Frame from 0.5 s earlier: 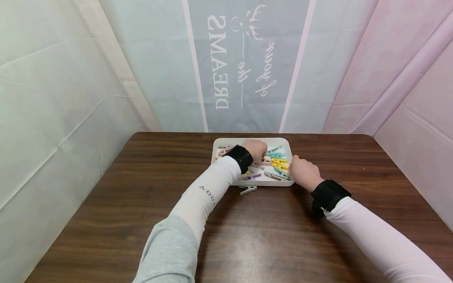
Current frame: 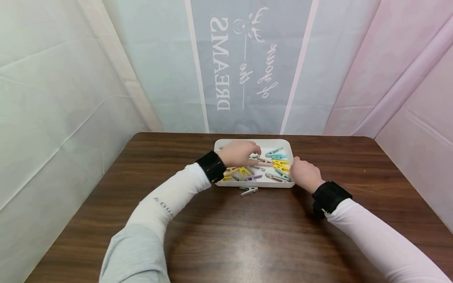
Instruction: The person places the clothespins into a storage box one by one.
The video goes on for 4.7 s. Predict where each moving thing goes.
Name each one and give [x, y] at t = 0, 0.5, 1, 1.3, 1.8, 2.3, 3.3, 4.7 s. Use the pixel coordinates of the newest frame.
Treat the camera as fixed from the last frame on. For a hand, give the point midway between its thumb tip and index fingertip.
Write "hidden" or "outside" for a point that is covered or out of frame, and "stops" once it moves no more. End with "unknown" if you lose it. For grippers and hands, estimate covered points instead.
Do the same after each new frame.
gray clothespin: [249, 190] [249, 190] [251, 190] [251, 191] [251, 192] [253, 196] [262, 145] [263, 151]
left hand: [263, 161] [247, 196] [248, 202] [249, 201] [248, 200] [249, 200] [259, 145] [263, 147]

